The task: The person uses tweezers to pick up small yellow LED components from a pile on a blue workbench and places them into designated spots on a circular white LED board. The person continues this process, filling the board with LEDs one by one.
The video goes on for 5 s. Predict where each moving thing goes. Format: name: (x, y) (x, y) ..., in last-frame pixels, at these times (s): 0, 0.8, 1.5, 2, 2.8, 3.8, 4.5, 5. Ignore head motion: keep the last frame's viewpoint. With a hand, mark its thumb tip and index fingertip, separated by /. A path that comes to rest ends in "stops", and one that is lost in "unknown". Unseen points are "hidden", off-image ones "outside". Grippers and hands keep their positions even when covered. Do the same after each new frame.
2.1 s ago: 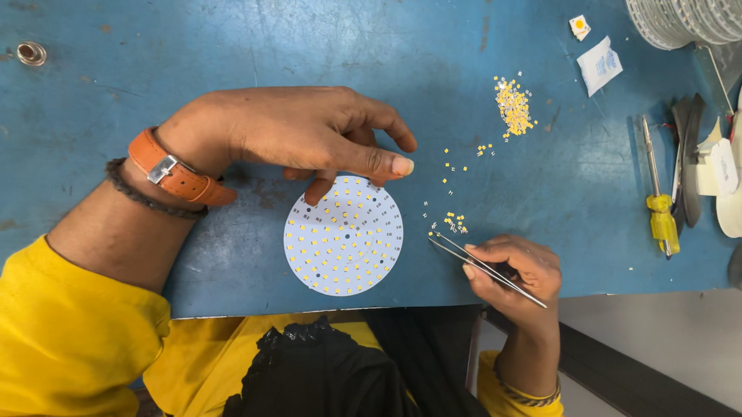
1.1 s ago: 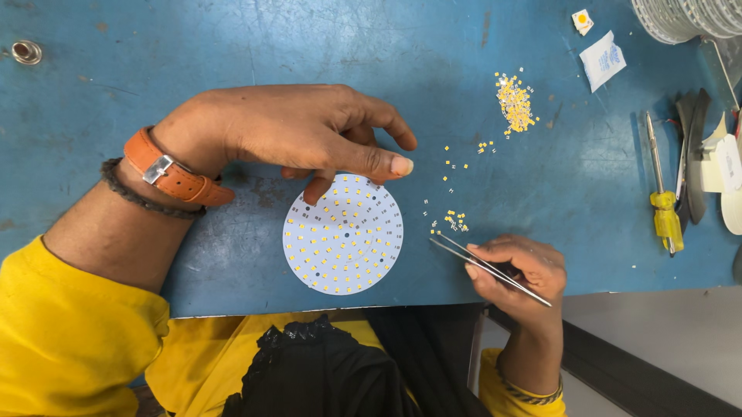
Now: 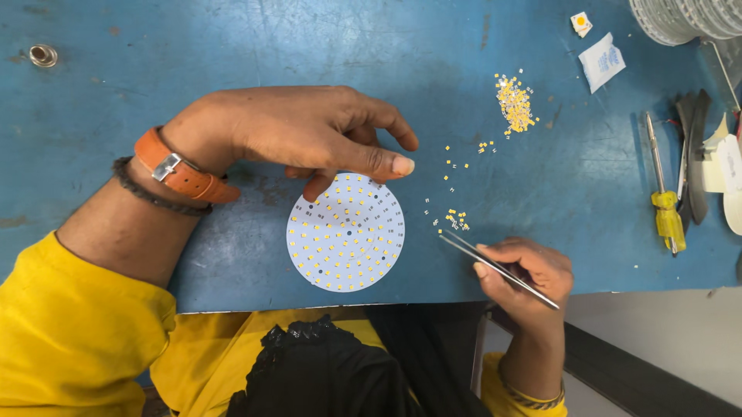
metal tweezers: (501, 270) (496, 278) (494, 280) (494, 276) (467, 287) (489, 270) stops
round white LED board: (345, 232) (341, 247) stops
left hand: (401, 171)/(409, 148) (408, 193)/(417, 165) (407, 193)/(416, 167) (406, 193)/(413, 166) (416, 190)/(415, 163) (403, 194)/(413, 165) (406, 193)/(409, 170) (409, 191)/(409, 169)
right hand: (473, 263)/(481, 247) (470, 267)/(478, 255) (469, 270)/(476, 257) (470, 269)/(478, 254) (439, 286)/(445, 271) (465, 259)/(477, 248) stops

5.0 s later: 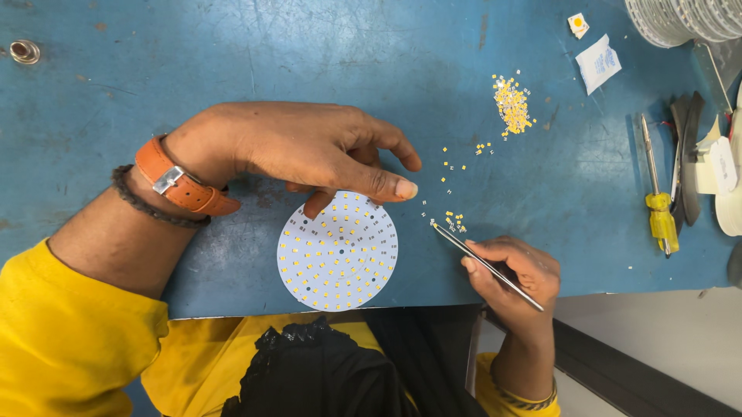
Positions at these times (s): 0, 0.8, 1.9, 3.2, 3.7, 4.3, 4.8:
metal tweezers: (489, 268) (466, 260) (460, 278) (463, 210) (457, 254) (540, 68) (538, 240)
round white LED board: (337, 250) (342, 249) (339, 264) (331, 185) (341, 162) (342, 165) (344, 204)
pile of small yellow LEDs: (511, 105) (511, 105) (511, 105) (511, 105) (511, 105) (506, 107) (449, 170)
left hand: (406, 193)/(406, 170) (417, 196)/(414, 171) (418, 213)/(415, 187) (177, 136)/(217, 100) outside (351, 31)/(366, 24) (368, 93)/(381, 82)
right hand: (463, 258)/(474, 244) (449, 270)/(445, 247) (438, 287)/(436, 267) (471, 210)/(459, 198) (445, 257)/(421, 245) (534, 45)/(514, 21) (550, 241)/(517, 217)

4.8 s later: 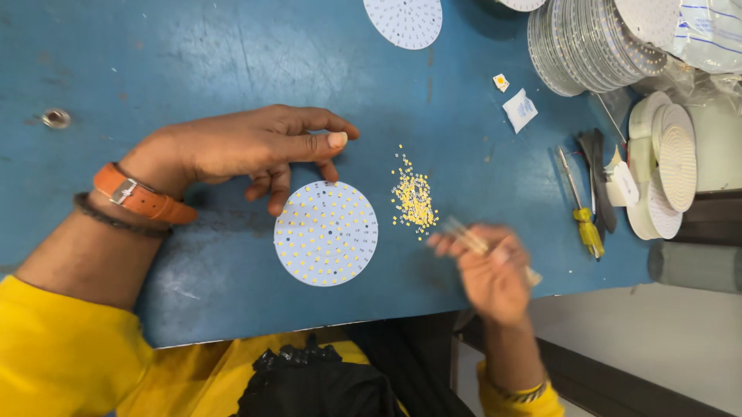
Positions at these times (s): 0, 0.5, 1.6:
metal tweezers: (492, 251) (488, 222) (459, 285)
round white LED board: (326, 233) (329, 235) (324, 269)
left hand: (344, 140)/(351, 129) (346, 152)/(361, 138) (363, 197)/(373, 182)
right hand: (501, 251)/(473, 234) (489, 214)/(475, 194) (438, 269)/(446, 259)

